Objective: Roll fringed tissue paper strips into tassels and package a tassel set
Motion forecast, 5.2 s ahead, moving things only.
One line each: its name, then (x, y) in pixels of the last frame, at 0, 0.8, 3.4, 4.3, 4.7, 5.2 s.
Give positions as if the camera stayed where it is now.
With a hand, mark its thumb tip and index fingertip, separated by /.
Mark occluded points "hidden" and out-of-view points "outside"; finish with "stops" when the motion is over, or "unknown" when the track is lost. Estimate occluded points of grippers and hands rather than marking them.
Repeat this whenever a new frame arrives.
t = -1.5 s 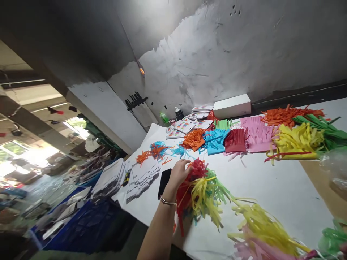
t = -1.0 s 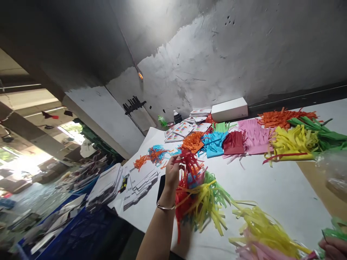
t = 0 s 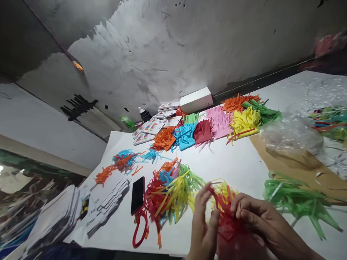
red tissue tassel: (229, 220) (235, 229) (247, 177) stops
blue tissue tassel: (166, 177) (166, 177) (133, 150) (245, 232) stops
white string with needle: hidden (241, 211) (247, 204) (245, 210) (244, 211) (249, 209)
left hand: (216, 209)/(213, 192) (232, 214)/(231, 210) (135, 151)/(135, 148) (239, 212)/(237, 211) (239, 212)/(235, 212) (245, 218)/(245, 223)
right hand: (238, 211)/(238, 223) (242, 220)/(235, 219) (254, 213)/(247, 206) (248, 214)/(245, 222) (249, 216)/(246, 222) (245, 212)/(239, 206)

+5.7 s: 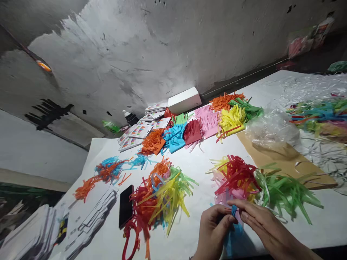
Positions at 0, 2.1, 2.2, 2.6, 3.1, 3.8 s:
blue tissue tassel: (235, 230) (242, 234) stops
orange tissue tassel: (162, 170) (182, 181) (198, 198) (212, 214) (221, 225) (222, 229)
white string with needle: (239, 209) hidden hidden hidden (227, 196) (224, 202)
left hand: (235, 217)/(234, 218) (178, 173)/(179, 174) (196, 189)/(195, 189) (197, 186)/(196, 181) (214, 197)/(216, 195) (215, 200)/(216, 198)

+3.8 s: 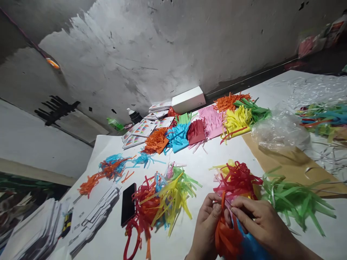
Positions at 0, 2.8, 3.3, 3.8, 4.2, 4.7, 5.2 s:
orange tissue tassel: (228, 235) hidden hidden hidden (319, 151) stops
green tissue tassel: (186, 181) (185, 181) (187, 183) (202, 183) (225, 200) (231, 217) (229, 213)
white string with needle: hidden hidden hidden (224, 201) (232, 203) (239, 210) (241, 207)
left hand: (220, 205)/(221, 203) (192, 191)/(195, 184) (178, 184)/(176, 191) (201, 175)/(202, 174) (224, 206)/(230, 201) (231, 206)/(229, 203) (232, 208)/(231, 209)

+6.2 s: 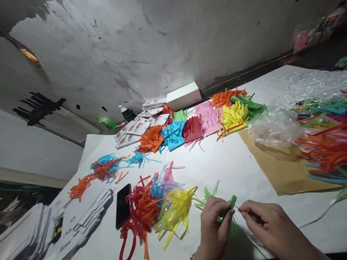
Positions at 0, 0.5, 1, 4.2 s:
green tissue tassel: (223, 211) (209, 204) hidden (239, 237)
yellow tissue tassel: (176, 209) (176, 209) (169, 215) (215, 234)
pink tissue tassel: (169, 177) (169, 177) (169, 177) (201, 207)
white string with needle: (240, 211) (237, 204) hidden (232, 202)
left hand: (230, 210)/(233, 207) (233, 213)/(242, 209) (197, 192)/(202, 188) (199, 192)/(200, 191)
right hand: (242, 209)/(241, 220) (235, 205)/(232, 208) unknown

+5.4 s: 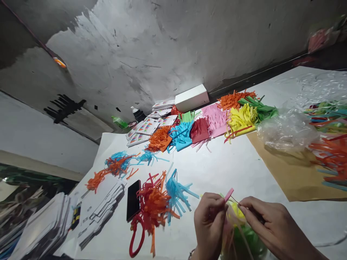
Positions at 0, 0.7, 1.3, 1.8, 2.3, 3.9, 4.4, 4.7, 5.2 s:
pink tissue tassel: (227, 213) (238, 212) (229, 219) (236, 233) stops
blue tissue tassel: (178, 193) (178, 193) (178, 193) (194, 204) (221, 226) (215, 232) (198, 220) (204, 218) (147, 219)
white string with needle: (237, 204) (237, 196) (265, 176) (237, 195) (227, 198) (231, 198) (238, 186) (240, 182) (237, 185)
left hand: (225, 205)/(227, 208) (234, 217)/(238, 217) (198, 181)/(200, 180) (193, 179)/(193, 181) (221, 201)/(218, 200) (213, 201)/(214, 198) (187, 192)/(193, 187) (197, 191)/(202, 188) (141, 188)/(138, 188)
right hand: (239, 208)/(239, 219) (235, 205)/(232, 209) (260, 181)/(259, 183) (239, 203)/(236, 202) (230, 204)/(226, 209) (232, 203)/(228, 200) (238, 189)/(236, 192) (244, 187)/(238, 187) unknown

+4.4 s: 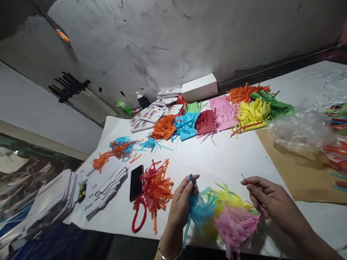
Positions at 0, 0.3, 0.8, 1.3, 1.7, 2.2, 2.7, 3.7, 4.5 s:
blue tissue tassel: (200, 207) (206, 206) (147, 201) (175, 211) (202, 218) (212, 205) (214, 224) (217, 209) (218, 208)
red tissue tassel: (152, 182) (152, 182) (154, 184) (185, 176) (217, 192) (222, 194) (227, 202) (227, 200) (225, 196)
orange tissue tassel: (159, 189) (159, 189) (159, 189) (170, 173) (183, 177) (208, 184) stops
white string with needle: (245, 180) (248, 176) (244, 179) (240, 182) (237, 184) (233, 183) (234, 191) (235, 190) (234, 187)
left hand: (192, 180)/(197, 176) (202, 181)/(206, 178) (144, 173)/(141, 172) (175, 189)/(178, 187) (202, 186)/(204, 185) (224, 195)/(227, 189) (225, 195)/(222, 190) (224, 206)/(237, 202) (223, 204)/(237, 199)

